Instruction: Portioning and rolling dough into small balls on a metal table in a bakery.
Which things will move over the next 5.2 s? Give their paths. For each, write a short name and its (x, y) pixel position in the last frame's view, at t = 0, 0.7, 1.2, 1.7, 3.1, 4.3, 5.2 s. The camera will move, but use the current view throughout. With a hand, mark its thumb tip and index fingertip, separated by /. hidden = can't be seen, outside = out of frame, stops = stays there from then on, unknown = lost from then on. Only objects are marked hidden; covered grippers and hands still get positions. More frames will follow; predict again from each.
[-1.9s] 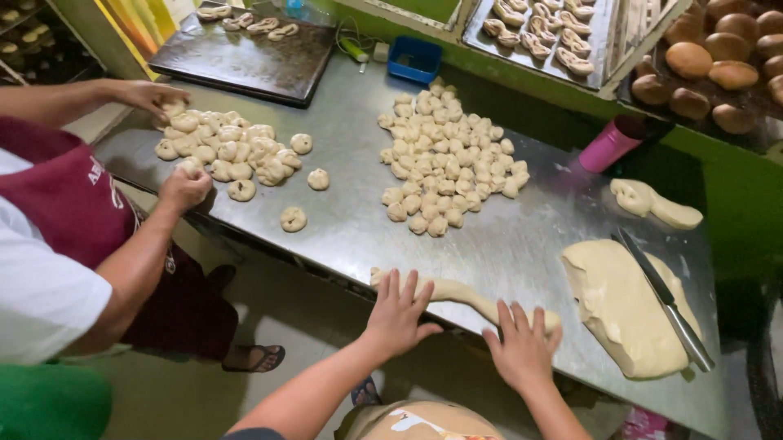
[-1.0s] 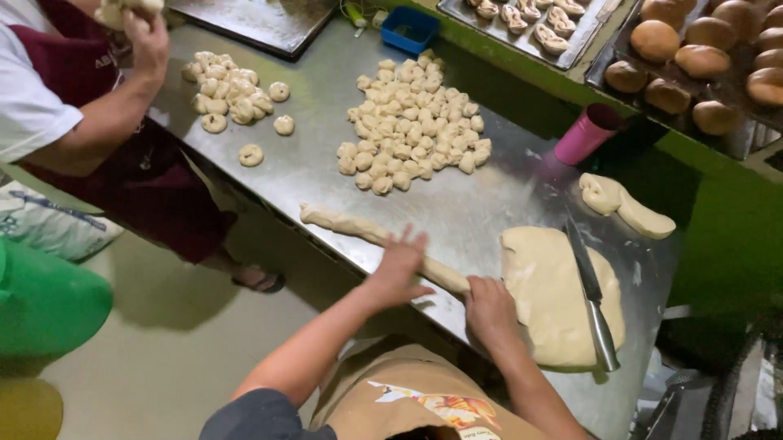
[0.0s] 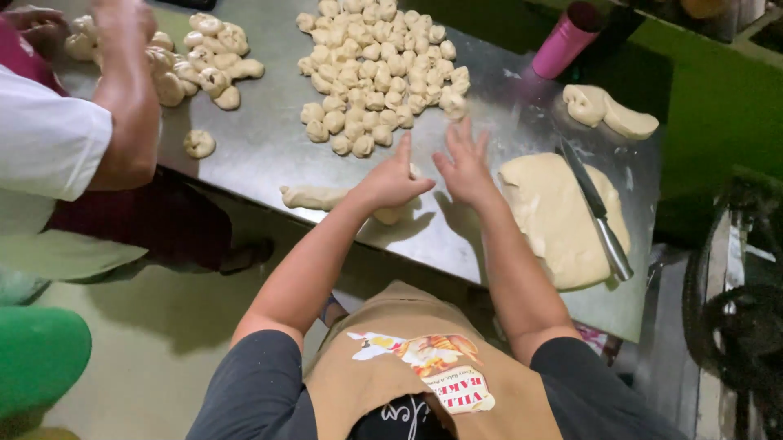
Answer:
long dough rope: (349, 202) (346, 201) (360, 198) (334, 198) (362, 196) (326, 196) (316, 191)
left hand: (436, 185)/(406, 135) (417, 174)/(407, 181) (421, 175)/(418, 142) (400, 156)/(390, 159) (417, 187)/(412, 177) (391, 175)/(388, 180) (378, 177)/(367, 183)
right hand: (436, 155)/(451, 132) (406, 171)/(412, 189) (419, 171)/(421, 178) (417, 235)/(413, 228) (432, 167)/(422, 164) (389, 184)/(390, 199) (364, 162)/(370, 184)

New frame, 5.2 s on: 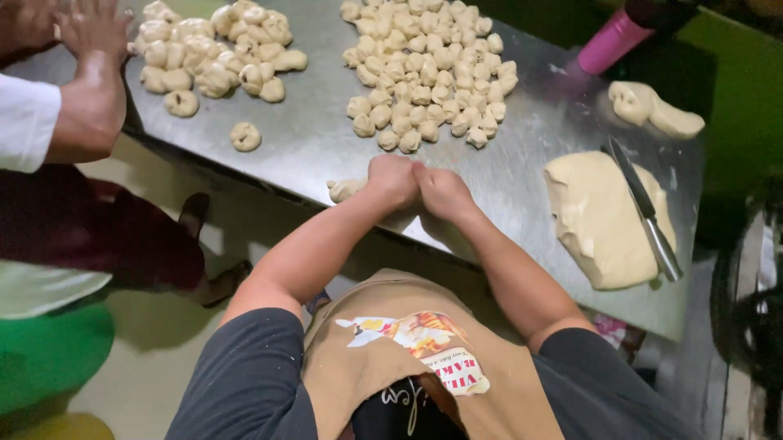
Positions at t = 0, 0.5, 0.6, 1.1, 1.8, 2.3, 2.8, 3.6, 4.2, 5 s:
long dough rope: (361, 191) (377, 191) (384, 184) (353, 188) (379, 192) (404, 186) (369, 202) (375, 192) (435, 190) (368, 184)
left hand: (422, 178)/(408, 183) (406, 171)/(415, 144) (402, 188)/(403, 172) (421, 165)/(397, 166) (432, 187)/(418, 192) (405, 192)/(416, 148) (429, 197)/(414, 200) (423, 218)/(416, 208) (429, 206)/(439, 159) (380, 185)/(357, 179)
right hand: (414, 164)/(414, 185) (408, 175)/(409, 163) (411, 175)/(404, 164) (442, 216)/(431, 211) (422, 171)/(427, 199) (406, 182)/(407, 168) (433, 209)/(435, 229) (423, 174)/(417, 189) (446, 193)/(455, 169) (411, 233)/(399, 220)

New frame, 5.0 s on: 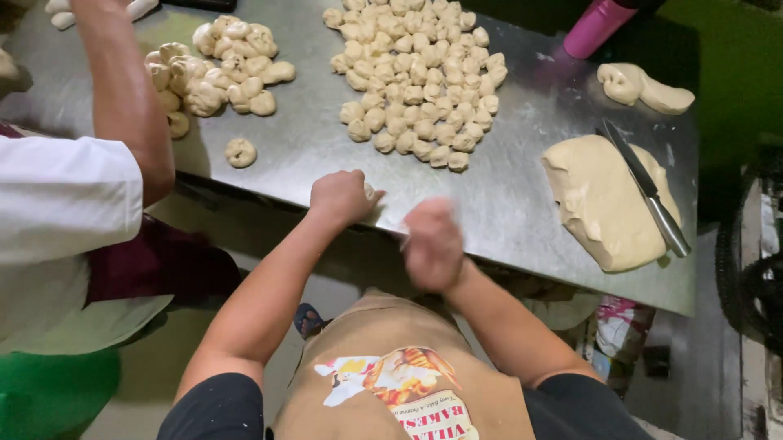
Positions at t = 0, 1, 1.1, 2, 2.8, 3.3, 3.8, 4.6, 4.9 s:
long dough rope: (367, 192) hidden hidden (313, 247) hidden hidden hidden hidden hidden
steel kitchen knife: (646, 188) (646, 188) (646, 188) (646, 188) (646, 188) (639, 182) (618, 212) (592, 244) (593, 315)
large dough slab: (607, 202) (607, 202) (607, 202) (607, 202) (607, 202) (607, 202) (612, 191) (621, 202) (623, 205)
tapered dough strip: hidden hidden hidden hidden hidden hidden hidden (551, 215) (537, 251)
left hand: (380, 193)/(355, 188) (372, 196)/(346, 194) (389, 229)/(356, 201) (322, 246)/(302, 252) (360, 332)/(364, 320) (487, 286)/(481, 279) (595, 189)/(562, 152) (543, 222)/(538, 213) (538, 242)/(530, 237)
right hand: (418, 239)/(405, 227) (399, 260)/(380, 252) (397, 194)/(384, 172) (284, 328)/(278, 313) (501, 284)/(505, 269) (635, 216)/(651, 195) (604, 249)/(600, 241) (606, 284)/(606, 277) (594, 355)/(597, 357)

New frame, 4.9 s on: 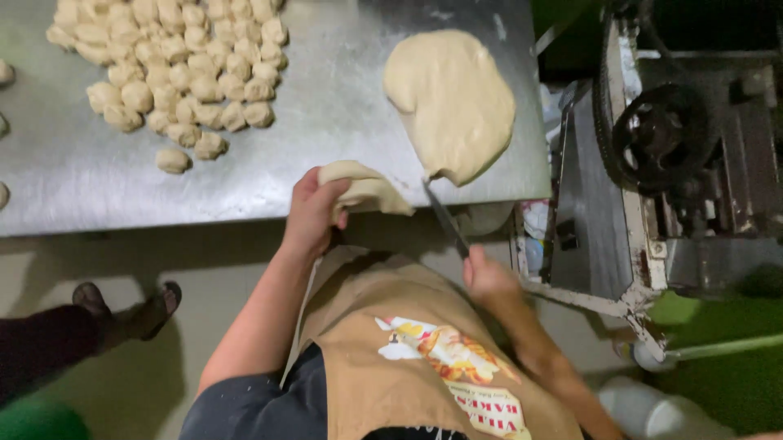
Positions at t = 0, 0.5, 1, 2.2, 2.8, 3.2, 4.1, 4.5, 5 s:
steel kitchen knife: (453, 227) (488, 200) (418, 126) (447, 87) (467, 185) (533, 235) (453, 134) (543, 189) (525, 165)
tapered dough strip: (363, 187) outside hidden outside stops
folded dough chunk: hidden hidden (436, 159) (351, 41) stops
curled dough strip: hidden hidden hidden hidden (388, 162) (506, 5) (481, 28) stops
short dough chunk: hidden hidden hidden hidden hidden hidden (454, 166) (439, 190) (390, 103)
left hand: (346, 182)/(343, 178) (408, 38)/outside (449, 176)/(447, 162) (423, 106)/(402, 82) (375, 155)/(371, 145) outside/(482, 7) (452, 180)/(447, 168) (430, 198)/(432, 190) outside
right hand: (466, 264)/(474, 263) (490, 238)/(495, 246) (453, 141)/(459, 138) (455, 116)/(463, 119) (492, 222)/(497, 220) (542, 267)/(554, 275) (486, 152)/(491, 147) (578, 212)/(578, 205) (535, 198)/(540, 194)

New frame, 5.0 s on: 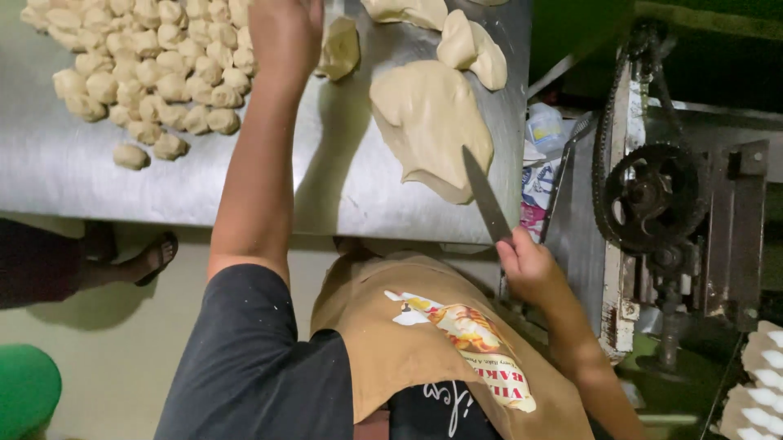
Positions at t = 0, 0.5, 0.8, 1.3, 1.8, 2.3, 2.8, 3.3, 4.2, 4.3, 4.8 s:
steel kitchen knife: (492, 214) (382, 84) (418, 167) (474, 245) (489, 126) (428, 145) (500, 217) (505, 222) (464, 219) (495, 217) (543, 209)
large dough slab: (432, 125) (434, 116) (439, 129) (443, 138) (435, 124) (446, 134) (450, 182) (448, 164) (445, 156) stops
short dough chunk: (363, 125) (316, 8) stops
club-shaped dough piece: hidden hidden (392, 157) (322, 125) (312, 134) stops
lumpy dough piece: hidden hidden hidden hidden hidden (430, 170) (409, 228) (453, 212) (394, 58) (409, 56) (420, 81)
left hand: (330, 16)/(306, 23) (398, 141)/(391, 123) (382, 169)/(377, 152) (329, 132)/(290, 64) (431, 113)/(405, 90) (415, 169)/(411, 148) (379, 246)/(368, 237) (453, 228)/(456, 218) (387, 99)/(381, 41) (408, 126)/(398, 68) (453, 96)/(445, 87)
right hand: (497, 250)/(504, 245) (400, 104)/(405, 120) (444, 201)/(446, 201) (488, 281)/(498, 285) (494, 169)/(508, 172) (454, 166)/(464, 170) (533, 244)/(544, 237) (536, 250)/(542, 241) (479, 255)/(488, 259) (508, 253)/(521, 262) (557, 244)/(570, 256)

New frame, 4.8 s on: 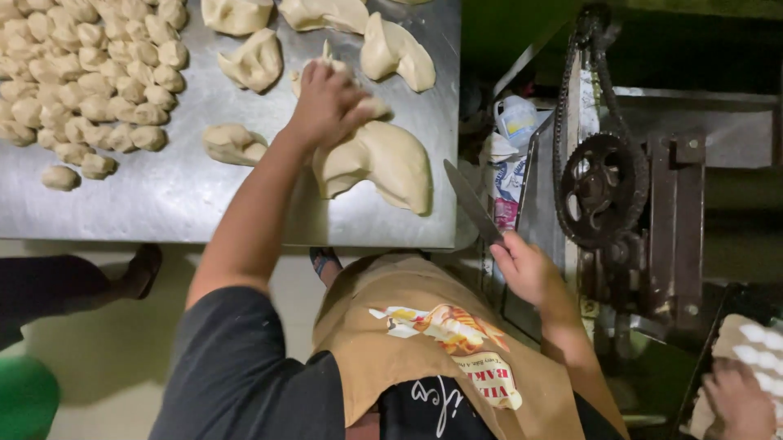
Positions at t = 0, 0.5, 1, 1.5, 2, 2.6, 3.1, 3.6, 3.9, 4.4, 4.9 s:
steel kitchen knife: (480, 214) (473, 176) (420, 157) (358, 185) (386, 219) (422, 140) (347, 204) (370, 230) (414, 247) (467, 118) outside
large dough slab: (377, 163) (380, 158) (365, 168) (349, 192) (357, 201) (360, 225) (344, 200) (357, 201) stops
thick dough strip: hidden hidden hidden hidden hidden hidden hidden hidden (346, 252) (166, 258) (236, 217)
left hand: (373, 106)/(372, 95) (369, 165)/(323, 157) (334, 164)/(293, 128) (359, 204)/(336, 179) (348, 202)/(333, 193) (355, 210)/(343, 209) (360, 215)/(341, 198) (350, 211)/(337, 202) (330, 247)/(319, 241) (138, 255)/(116, 267) (286, 247)/(247, 208)
right hand: (494, 249)/(509, 261) (483, 210)/(488, 219) (415, 184)/(415, 184) (374, 213)/(393, 210) (409, 258)/(423, 253) (443, 167)/(454, 162) (374, 229)/(384, 222) (398, 263)/(410, 261) (443, 294)/(452, 284) (483, 163)/(500, 182) outside

